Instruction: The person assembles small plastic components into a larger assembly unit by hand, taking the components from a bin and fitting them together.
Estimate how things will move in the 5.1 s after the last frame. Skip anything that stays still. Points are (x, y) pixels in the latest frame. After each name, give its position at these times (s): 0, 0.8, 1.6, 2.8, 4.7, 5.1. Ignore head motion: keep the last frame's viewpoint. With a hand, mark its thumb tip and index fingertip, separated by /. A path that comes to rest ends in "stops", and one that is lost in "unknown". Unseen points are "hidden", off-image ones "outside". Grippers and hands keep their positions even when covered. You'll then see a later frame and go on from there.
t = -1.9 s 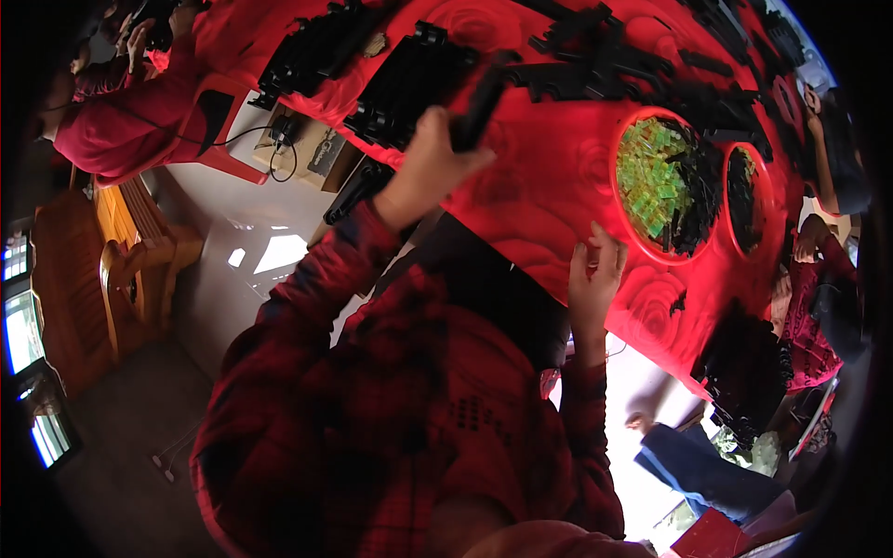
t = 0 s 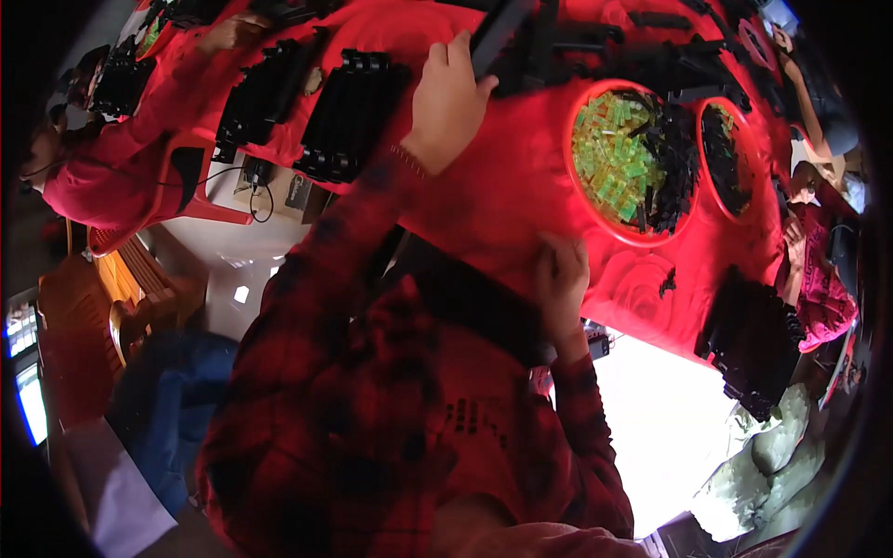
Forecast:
long black plastic housing: (495, 35) (521, 227) (528, 232) (535, 226) (527, 235) (532, 237)
left hand: (483, 72)/(455, 30) (514, 248)/(517, 247) (519, 268)/(518, 244) (513, 276)/(519, 244) (506, 283)/(524, 227) (512, 288)/(525, 225)
right hand: (546, 250)/(543, 233) (554, 206)/(556, 205) (582, 190)/(586, 178) (531, 243)/(531, 238) (523, 260)/(521, 246) (522, 252)/(526, 240)

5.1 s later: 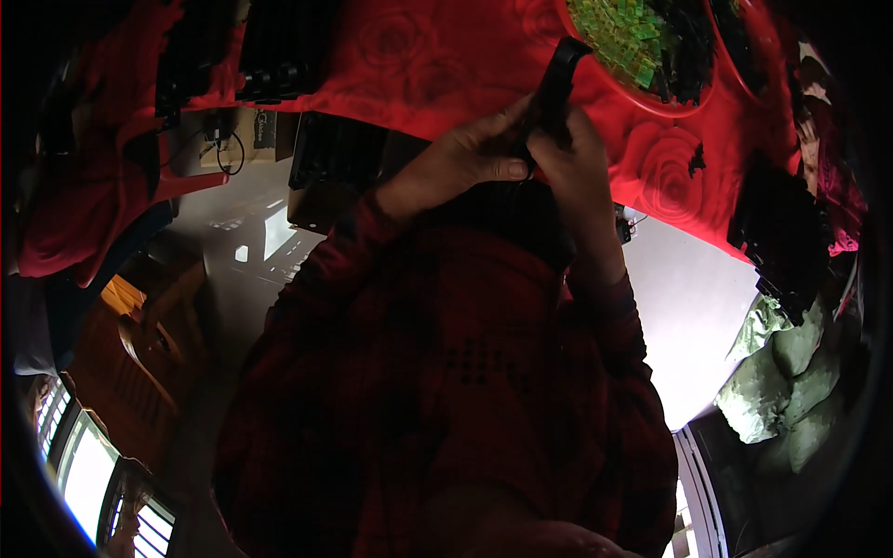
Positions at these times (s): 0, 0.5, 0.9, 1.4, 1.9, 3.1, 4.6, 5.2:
long black plastic housing: (544, 112) (537, 120) (540, 116) (544, 113) (514, 81) (558, 131) (544, 82) (544, 98)
small translucent green insert: hidden hidden (525, 122) (558, 125) hidden (551, 144) hidden hidden
left hand: (528, 170)/(533, 100) (524, 177)/(534, 115) (511, 143)/(520, 120) (475, 76)/(503, 55) (520, 98)/(521, 88) (546, 163)/(554, 140) (537, 113)/(533, 71) (534, 95)/(536, 86)
right hand: (534, 128)/(536, 115) (528, 141)/(537, 129) (546, 140)/(570, 113) (553, 168)/(581, 157) (504, 172)/(531, 118) (616, 89)/(601, 84) (556, 81)/(574, 70) (561, 95)/(559, 78)

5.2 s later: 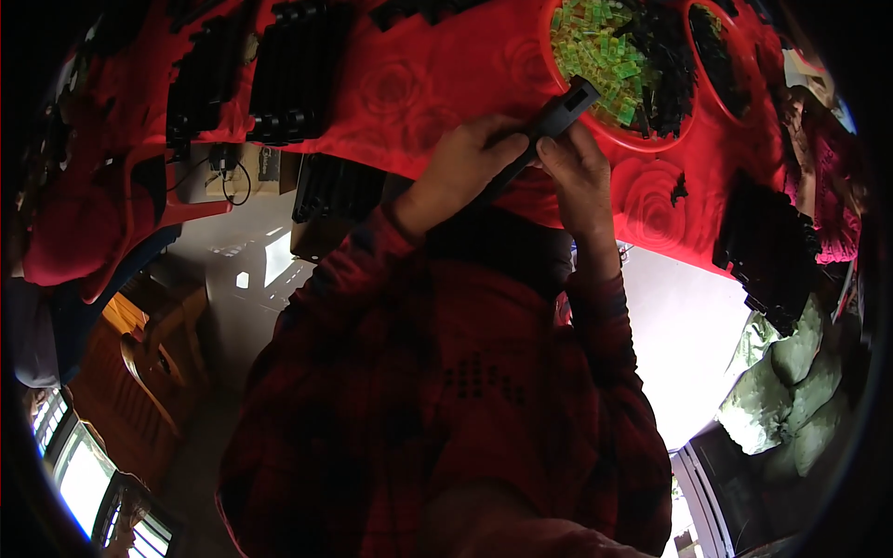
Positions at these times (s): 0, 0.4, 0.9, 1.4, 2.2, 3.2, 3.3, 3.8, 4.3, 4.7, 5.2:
long black plastic housing: (530, 142) (519, 144) (515, 138) (531, 107) (514, 120) (510, 134) (514, 137) (521, 144) (514, 178) (519, 120) (523, 140)
small translucent green insert: hidden hidden hidden hidden hidden hidden (586, 82) (543, 128) (570, 114) (609, 128) (545, 135)
left hand: (521, 140)/(523, 130) (512, 139)/(516, 139) (512, 116)/(528, 125) (539, 128)/(532, 117) (501, 109)/(508, 108) (495, 142)/(516, 126) (500, 148)/(522, 131) (510, 154)/(523, 138) (508, 152)/(533, 152) (501, 125)/(526, 130) (501, 123)/(537, 127)
right hand: (545, 140)/(544, 122) (532, 142)/(533, 126) (538, 141)/(537, 121) (532, 154)/(543, 148) (604, 73)/(610, 66) (591, 78)/(608, 55) (583, 90)/(596, 73) (556, 126)/(566, 112) (579, 116)/(592, 110) (613, 127)/(623, 131) (568, 129)/(573, 118)

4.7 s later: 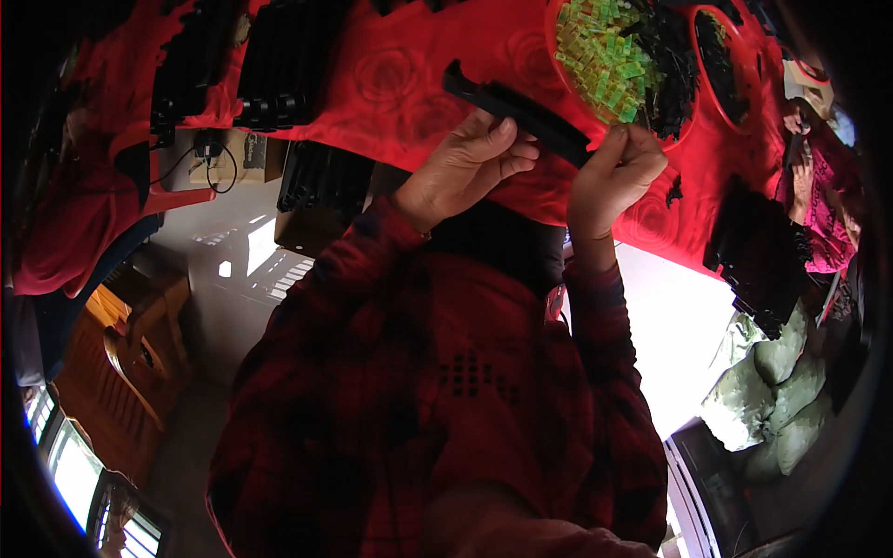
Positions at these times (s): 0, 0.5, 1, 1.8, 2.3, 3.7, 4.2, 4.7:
long black plastic housing: (519, 114) (523, 135) (533, 140) (533, 138) (534, 136) (529, 138) (513, 135) (529, 145)
small translucent green insert: (611, 127) (548, 131) (540, 131) hidden hidden hidden hidden hidden
left hand: (501, 118)/(526, 124) (502, 116)/(537, 122) (516, 131)/(539, 132) (515, 128)/(533, 131) (514, 123)/(534, 128) (505, 130)/(518, 134) (511, 135)/(522, 133) (515, 162)/(519, 139)
right hand: (615, 127)/(625, 132) (571, 127)/(577, 116) (546, 130)/(552, 126) (532, 147)/(555, 118) (522, 140)/(545, 131) (524, 141)/(540, 140) (534, 136)/(521, 130) (543, 124)/(533, 125)

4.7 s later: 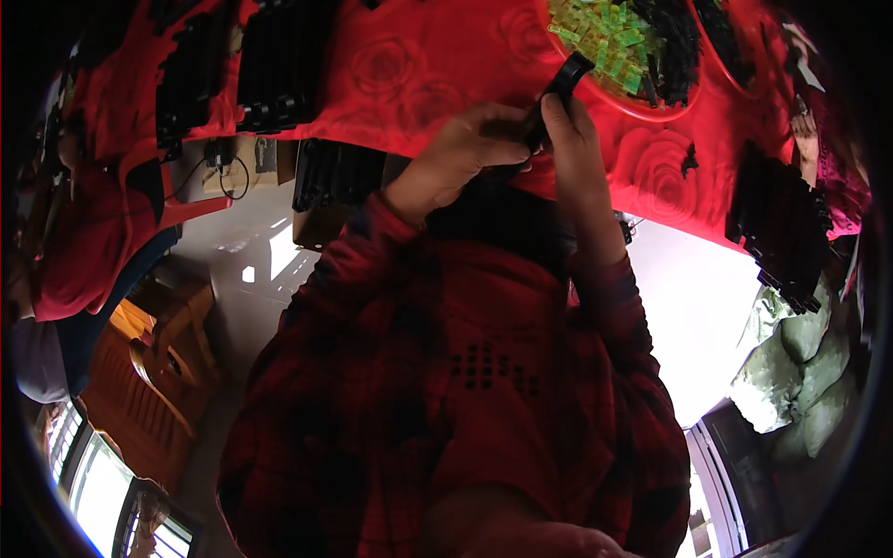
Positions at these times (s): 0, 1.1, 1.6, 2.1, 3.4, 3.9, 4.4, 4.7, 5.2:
long black plastic housing: (536, 123) (529, 133) (526, 125) (535, 124) (580, 54) (532, 26) (510, 87) (518, 96) (535, 101)
small translucent green insert: hidden hidden hidden hidden hidden hidden hidden (609, 35) (534, 93)
left hand: (522, 140)/(525, 118) (522, 138)/(532, 117) (524, 128)/(531, 114) (541, 155)/(535, 124) (582, 77)/(588, 42) (541, 43)/(523, 25) (497, 93)/(506, 81) (502, 100)/(520, 88) (513, 108)/(533, 88)
right hand: (547, 99)/(538, 102) (533, 135)/(532, 120) (536, 111)/(534, 111) (539, 121)/(541, 107) (567, 97)/(574, 77) (633, 57)/(635, 37) (567, 39)/(570, 31) (611, 44)/(612, 33) (545, 90)/(552, 75)

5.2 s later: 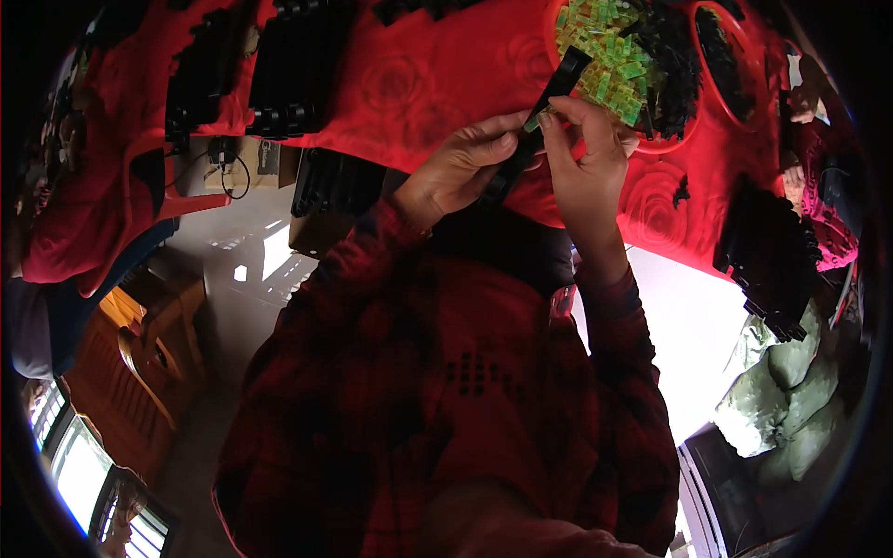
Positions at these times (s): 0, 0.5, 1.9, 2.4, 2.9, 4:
long black plastic housing: (534, 128) (536, 127) (539, 134) (542, 135) (542, 137) (552, 124)
small translucent green insert: (534, 121) (535, 126) hidden hidden hidden (561, 129)
left hand: (513, 134)/(534, 115) (513, 134)/(535, 117) (524, 140)/(542, 117) (528, 148)/(546, 120) (525, 147)/(545, 119) (471, 80)/(539, 110)
right hand: (545, 119)/(553, 105) (544, 122)/(548, 113) (540, 133)/(555, 114) (539, 137)/(551, 131) (534, 144)/(541, 131) (571, 191)/(596, 176)

